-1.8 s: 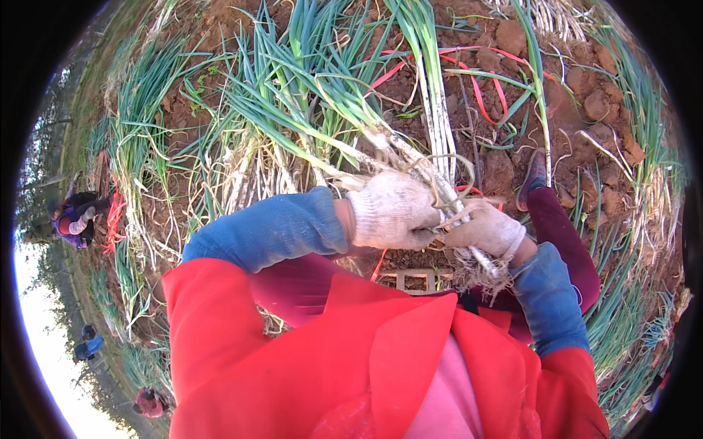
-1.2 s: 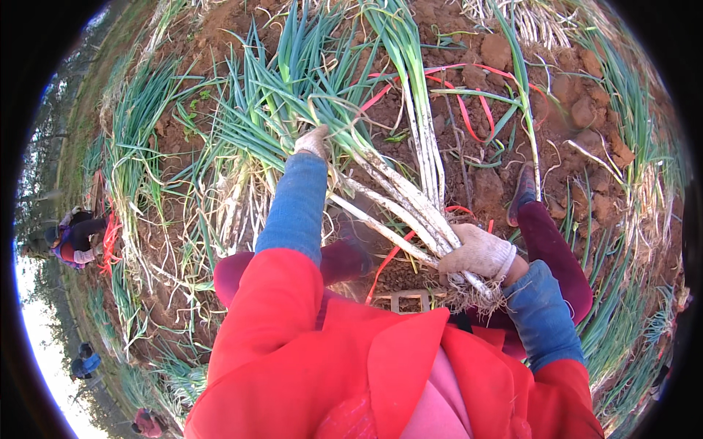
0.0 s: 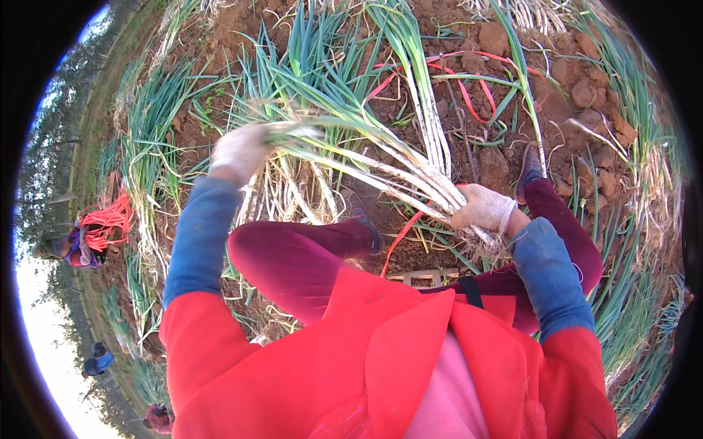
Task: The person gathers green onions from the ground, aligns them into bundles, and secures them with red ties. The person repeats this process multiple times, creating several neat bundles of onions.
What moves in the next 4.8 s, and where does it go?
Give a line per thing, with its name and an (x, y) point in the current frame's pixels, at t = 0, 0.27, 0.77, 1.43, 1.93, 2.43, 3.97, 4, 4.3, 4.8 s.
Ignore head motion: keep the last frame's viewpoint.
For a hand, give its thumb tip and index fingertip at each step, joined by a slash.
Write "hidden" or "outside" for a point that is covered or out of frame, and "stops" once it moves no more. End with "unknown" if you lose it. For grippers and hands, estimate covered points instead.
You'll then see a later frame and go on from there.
bunch of green onions: (368, 143) (360, 141) (355, 142) (358, 144) (352, 147) hidden (491, 81) (489, 80) (486, 86) (485, 87)
left hand: (268, 142)/(266, 141) (223, 251)/(213, 245) (339, 129)/(328, 117) (389, 267)/(397, 255) (216, 281)/(214, 288) (244, 70)/(257, 67) (487, 135)/(507, 144) (484, 133)/(505, 143) (480, 131)/(499, 141) (477, 132)/(500, 142)
right hand: (452, 225)/(450, 208) (446, 224)/(447, 208) (436, 234)/(434, 216) (442, 226)/(441, 212) (445, 219)/(443, 206) unknown

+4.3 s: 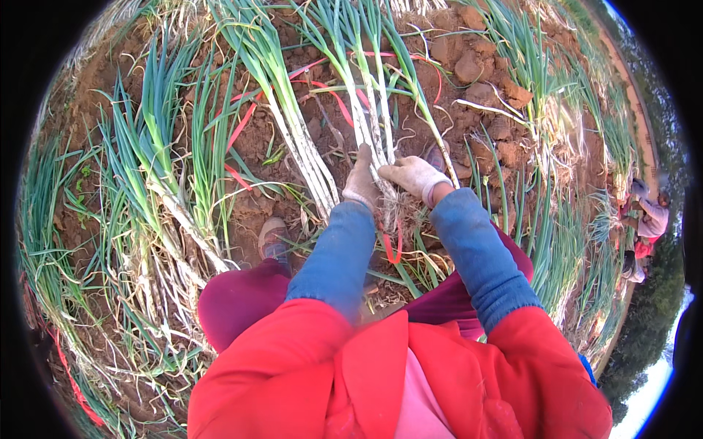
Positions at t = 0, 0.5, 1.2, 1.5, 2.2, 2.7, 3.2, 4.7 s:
bunch of green onions: (362, 93) (362, 94) (358, 94) (359, 103) (372, 105) (375, 98) (372, 101) (380, 108)
single green onion: hidden hidden (518, 52) (417, 111) (401, 107) (406, 103) (404, 103) (415, 110)
left hand: (362, 145)/(384, 147) (359, 146)/(385, 148) (370, 151)/(389, 152) (372, 156)/(391, 157) (381, 160)/(385, 162) (375, 121)/(382, 127) (385, 151)/(377, 153) (391, 157)/(393, 161)
right hand: (379, 174)/(390, 176) (381, 169)/(390, 169) (505, 118)/(500, 123) (410, 172)/(403, 180) (392, 181)/(388, 188) (404, 182)/(400, 178) (392, 191)/(388, 192) (406, 178)/(401, 182)

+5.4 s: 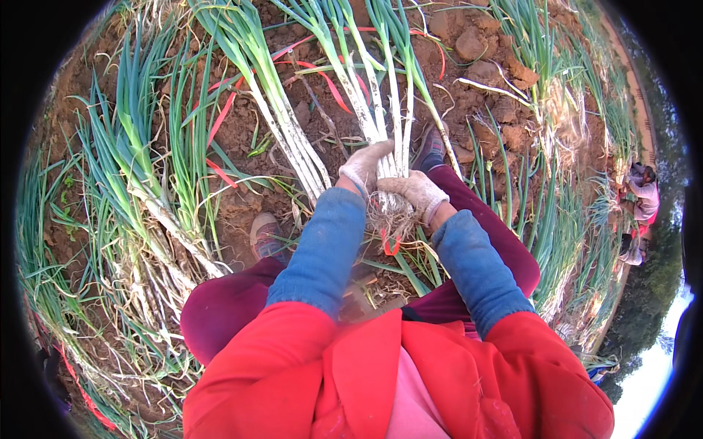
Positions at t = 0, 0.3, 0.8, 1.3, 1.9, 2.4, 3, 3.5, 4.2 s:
bunch of green onions: (370, 82) (386, 99) (378, 63) (285, 84) (305, 114) (312, 117) (319, 127) stops
bunch of green onions: (267, 90) (267, 90) (267, 90) (267, 90) (267, 90) (270, 125) (277, 139) stops
left hand: (388, 139)/(396, 143) (378, 111)/(418, 115) outside (234, 19)/(260, 17) (288, 74)/(273, 80) (325, 179)/(332, 172) (338, 177)/(358, 163) (338, 171)/(361, 160) (343, 171)/(364, 159)
right hand: (378, 184)/(377, 180) (399, 235)/(396, 220) (397, 261)/(393, 232) (330, 184)/(345, 171) (346, 199)/(360, 189) (343, 203)/(357, 190) (348, 207)/(361, 198) (354, 192)/(367, 186) (357, 198)/(368, 189)

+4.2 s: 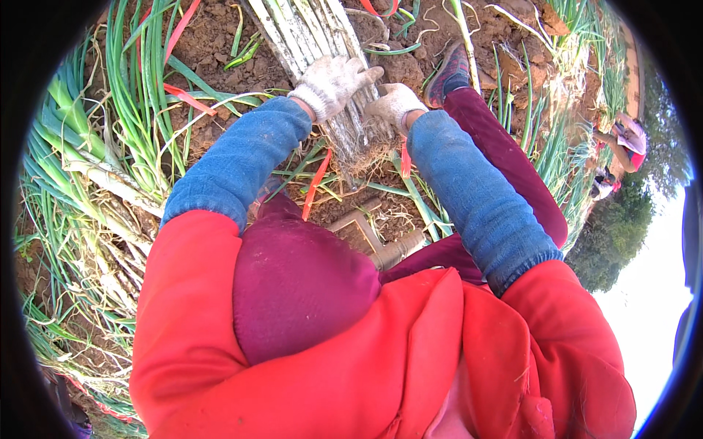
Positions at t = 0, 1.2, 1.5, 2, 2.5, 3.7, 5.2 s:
bunch of green onions: (286, 42) (282, 36) (283, 31) (285, 31) (296, 46) (311, 39) (295, 26)
left hand: (351, 81)/(380, 69) (358, 98)/(374, 87) (360, 96)/(373, 87) (361, 111)/(378, 84) (359, 109)/(379, 82) (357, 110)/(379, 83) (356, 119)/(378, 85)
right hand: (365, 113)/(374, 102) (372, 127)/(378, 111) (375, 122)/(381, 110) (384, 116)/(388, 109) (353, 148)/(349, 158) (358, 141)/(351, 137) (350, 152)/(361, 145)

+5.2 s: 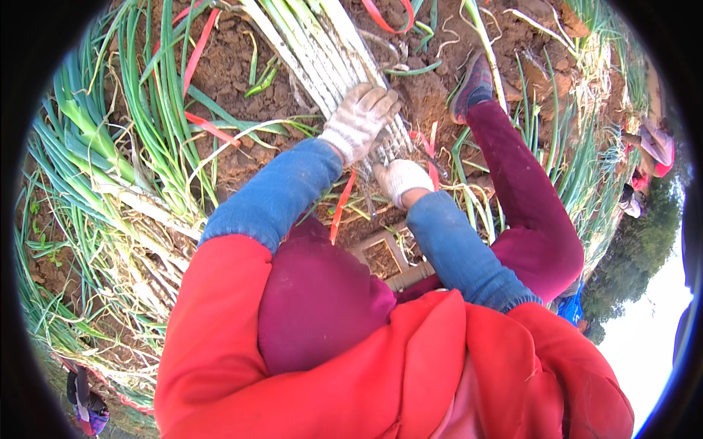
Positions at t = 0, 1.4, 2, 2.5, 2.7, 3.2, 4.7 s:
bunch of green onions: (327, 49) (317, 28) (319, 30) (324, 32) (323, 34) (326, 36) (316, 35)
bunch of green onions: (302, 64) (291, 48) (294, 52) (298, 54) (298, 57) (307, 63) (290, 61)
left hand: (381, 138)/(401, 104) (285, 19)/(291, 9) (296, 25)/(299, 8) (314, 7)/(292, 4) (308, 7)/(283, 4) (315, 20)/(319, 6) (342, 54)/(344, 31)
right hand: (376, 171)/(388, 163) (346, 165)/(391, 114) stops

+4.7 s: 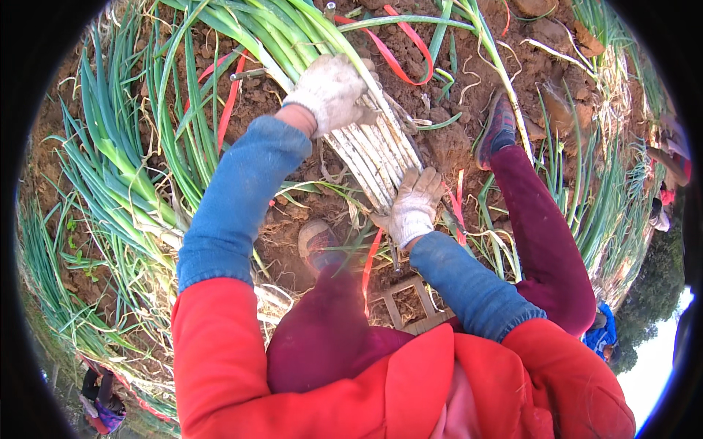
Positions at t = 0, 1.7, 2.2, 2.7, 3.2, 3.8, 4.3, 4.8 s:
bunch of green onions: (341, 88) (349, 100) (335, 89) (332, 77) (333, 79) (330, 81) stops
bunch of green onions: (319, 115) (338, 136) (307, 93) stops
left hand: (367, 110)/(366, 85) (382, 107)/(388, 80) (382, 99)/(388, 73) (315, 28)/(313, 20) (327, 40)/(305, 25) (316, 19)/(307, 4) (292, 9)/(285, 16) (283, 36)/(282, 24)

